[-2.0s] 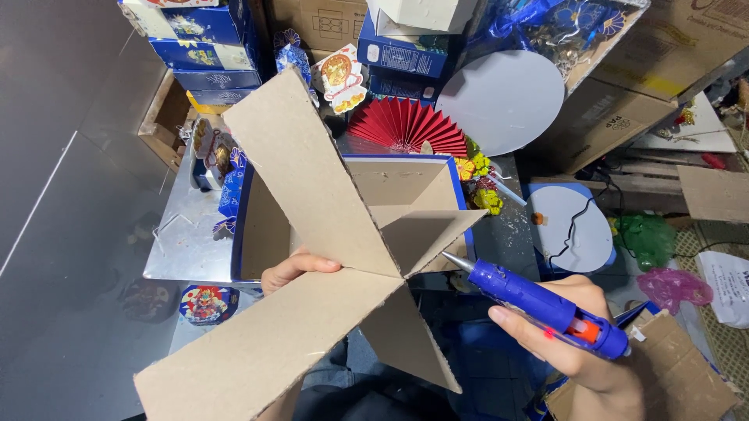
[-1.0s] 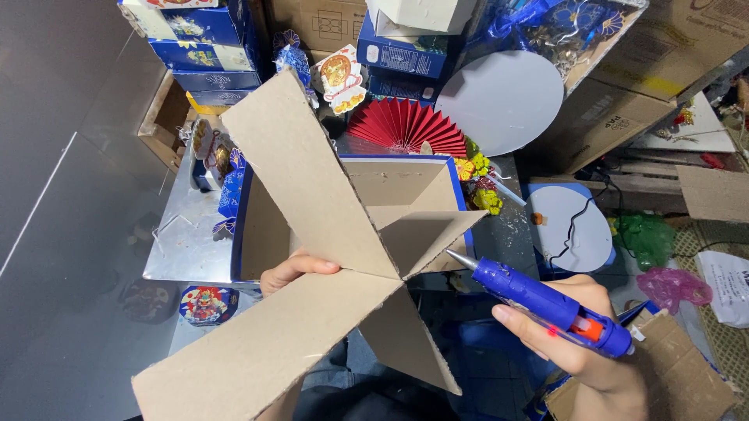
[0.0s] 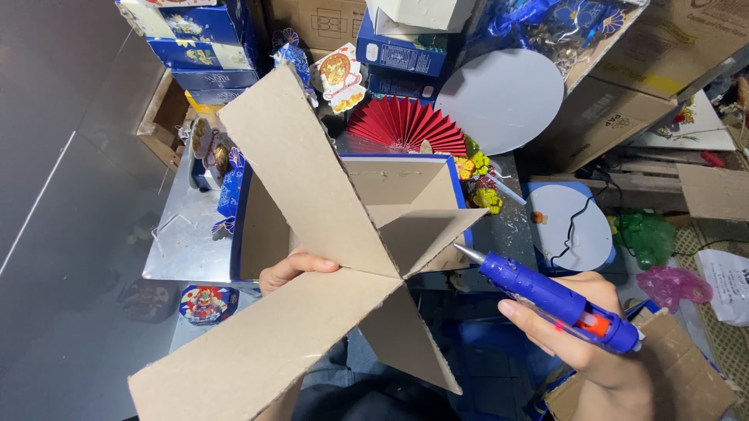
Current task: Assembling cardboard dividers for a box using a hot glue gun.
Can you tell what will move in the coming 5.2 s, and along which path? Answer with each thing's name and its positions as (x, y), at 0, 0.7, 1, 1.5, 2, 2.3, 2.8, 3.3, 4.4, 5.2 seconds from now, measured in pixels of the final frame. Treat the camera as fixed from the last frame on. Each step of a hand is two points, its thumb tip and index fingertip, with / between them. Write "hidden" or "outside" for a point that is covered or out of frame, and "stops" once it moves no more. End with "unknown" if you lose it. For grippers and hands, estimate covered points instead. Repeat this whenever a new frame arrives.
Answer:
cross-shaped cardboard divider: (369, 276) (358, 267) (345, 254) (352, 265) (358, 276) (359, 277) (360, 280) (358, 280) (360, 278) (371, 279)
blue hot glue gun: (552, 299) (579, 274) (603, 267) (557, 295) (546, 296) (543, 303) (553, 305) (558, 301) (519, 300) (493, 303)
left hand: (315, 270)/(333, 268) (319, 273)/(328, 265) (324, 274)/(331, 264) (318, 280)/(325, 266) (316, 292)/(327, 270) (317, 292)/(326, 271) (317, 296)/(328, 273) (313, 293)/(326, 274) (326, 292)/(329, 276) (321, 300)/(333, 281)
right hand: (512, 307)/(539, 336) (530, 311)/(534, 285) (531, 303)/(538, 289) (507, 300)/(515, 306) (502, 298)/(504, 300) (499, 307)/(500, 305) (508, 304)/(511, 305) (513, 302)/(513, 303) (486, 292)/(520, 295) (459, 312)/(460, 297)

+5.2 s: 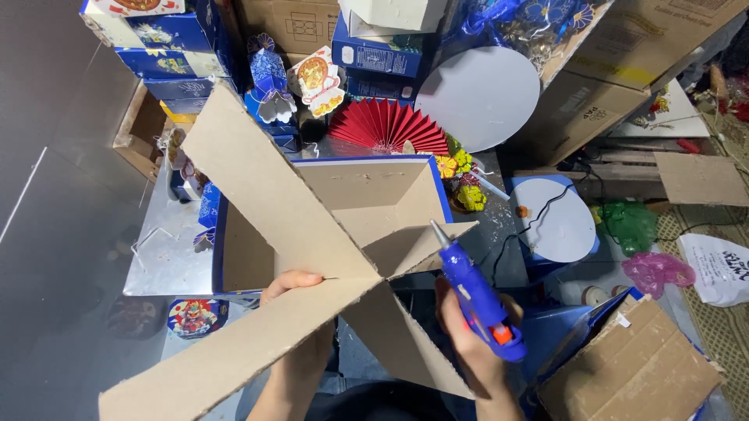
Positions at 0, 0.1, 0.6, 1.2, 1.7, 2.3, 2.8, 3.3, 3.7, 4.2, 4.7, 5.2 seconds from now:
cross-shaped cardboard divider: (353, 280) (352, 276) (333, 280) (306, 278) (310, 284) stops
blue hot glue gun: (477, 297) (482, 285) (501, 259) (577, 262) (573, 262) (578, 265) (568, 265) (569, 268) (572, 271) (567, 274) (571, 270) (576, 273)
left hand: (303, 304)/(315, 284) (298, 303)/(315, 282) (293, 292)/(296, 282) (271, 289)/(280, 278) (276, 290)/(282, 282) stops
right hand: (445, 308)/(445, 293) (452, 284)/(447, 286) (473, 265)/(468, 265) (532, 278)/(535, 275) (533, 280)/(537, 286) (536, 284)/(536, 285) (529, 284)/(530, 284) (531, 288)/(541, 297) (533, 290)/(523, 280) (529, 294)/(525, 290) (540, 303)/(526, 281) (535, 296)/(553, 305)

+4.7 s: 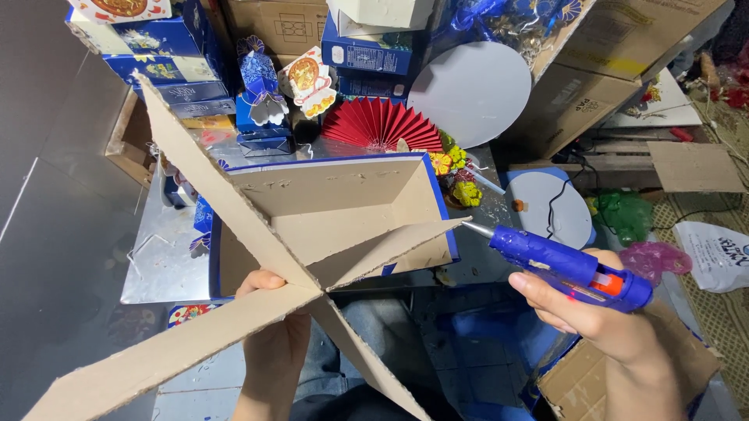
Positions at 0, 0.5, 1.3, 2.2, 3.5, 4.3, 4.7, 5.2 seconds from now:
cross-shaped cardboard divider: (304, 289) (306, 288) (310, 287) (312, 287) (313, 274) (322, 283) (324, 295) (328, 298)
blue hot glue gun: (564, 264) (568, 267) (558, 270) (554, 271) (505, 265) (560, 291) (537, 304) (535, 303)
left hand: (271, 295)/(276, 285) (270, 294)/(278, 284) (274, 294)/(284, 284) (270, 296)/(281, 284) (278, 293)/(281, 282) (284, 299)/(291, 283) (283, 306)/(293, 290) (281, 309)/(293, 291)
right hand: (535, 298)/(520, 276) (528, 291)/(546, 300) (518, 289)/(541, 310) (516, 295)/(548, 308) (467, 267)/(474, 275) (519, 302)/(509, 300) (489, 309)/(484, 309) (486, 309)/(486, 306)

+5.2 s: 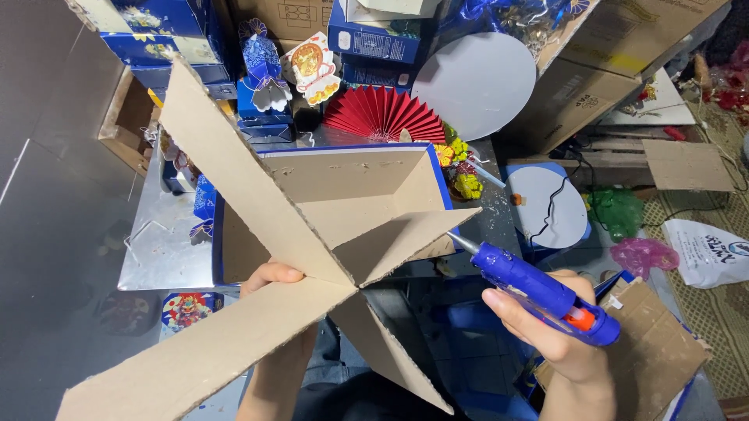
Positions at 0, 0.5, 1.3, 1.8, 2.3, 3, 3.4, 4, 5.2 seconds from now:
cross-shaped cardboard divider: (332, 283) (332, 283) (334, 282) (336, 281) (343, 281) (338, 284) (334, 280) (334, 264) (401, 242)
blue hot glue gun: (540, 291) (546, 289) (545, 287) (532, 293) (522, 303) (535, 295) (544, 281) (499, 285) (493, 223)
left hand: (286, 294)/(296, 276) (289, 294)/(302, 275) (286, 303)/(301, 279) (295, 299)/(303, 279) (278, 306)/(305, 279) (291, 319)/(302, 282) (281, 301)/(300, 279) (291, 275)/(301, 266) (361, 240)/(373, 239)
right hand: (490, 297)/(490, 294) (503, 301)/(528, 324) (499, 301)/(505, 290) (490, 303)/(506, 313) (479, 315)/(496, 333) (486, 308)/(498, 294) (502, 285)/(505, 291) (463, 284)/(468, 301) (442, 242)/(475, 249)

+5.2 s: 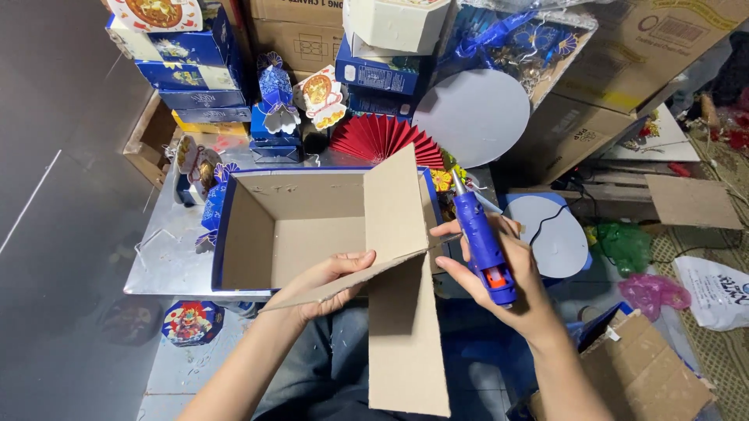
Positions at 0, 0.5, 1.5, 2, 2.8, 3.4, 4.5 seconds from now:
cross-shaped cardboard divider: (400, 260) (397, 256) (369, 253) (367, 271) (352, 247) (324, 219) (302, 199)
blue hot glue gun: (482, 243) (458, 252) (489, 254) (507, 285) (469, 282) (428, 208) (450, 78)
left hand: (364, 258)/(375, 258) (354, 259)/(374, 255) (341, 256)/(354, 248) (345, 265)/(348, 274) (324, 239)/(326, 250) (311, 207)/(322, 215) (267, 176)/(281, 171)
right hand: (436, 259)/(466, 266) (426, 256)/(438, 263) (446, 281)/(446, 258) (472, 311)/(484, 316) (437, 291)/(430, 285) (396, 212)/(404, 203) (418, 99)/(434, 114)

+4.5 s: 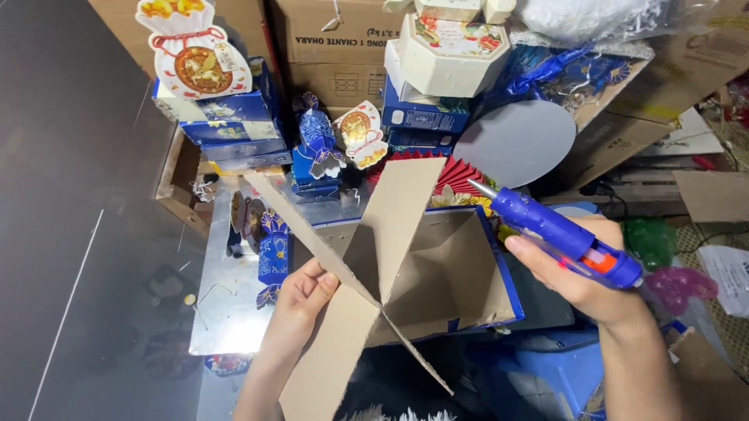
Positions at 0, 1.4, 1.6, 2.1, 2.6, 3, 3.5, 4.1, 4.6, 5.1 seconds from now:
cross-shaped cardboard divider: (371, 302) (398, 273) (399, 274) (399, 276) (399, 278) stops
blue hot glue gun: (558, 234) (516, 320) (517, 319) (524, 318) (524, 318) (523, 319) (524, 318) (528, 315) stops
left hand: (337, 278)/(348, 267) (368, 258)/(379, 256) (368, 258)/(379, 256) (368, 259)/(380, 257) (369, 260)/(380, 258) stops
right hand: (519, 245)/(539, 269) (486, 331)/(499, 345) (488, 332)/(489, 340) (489, 326)/(492, 337) (490, 328)/(495, 341) (493, 330)/(493, 341) (492, 329)/(501, 345) (494, 327)/(502, 340) (498, 322)/(517, 346) (498, 323)/(516, 343)

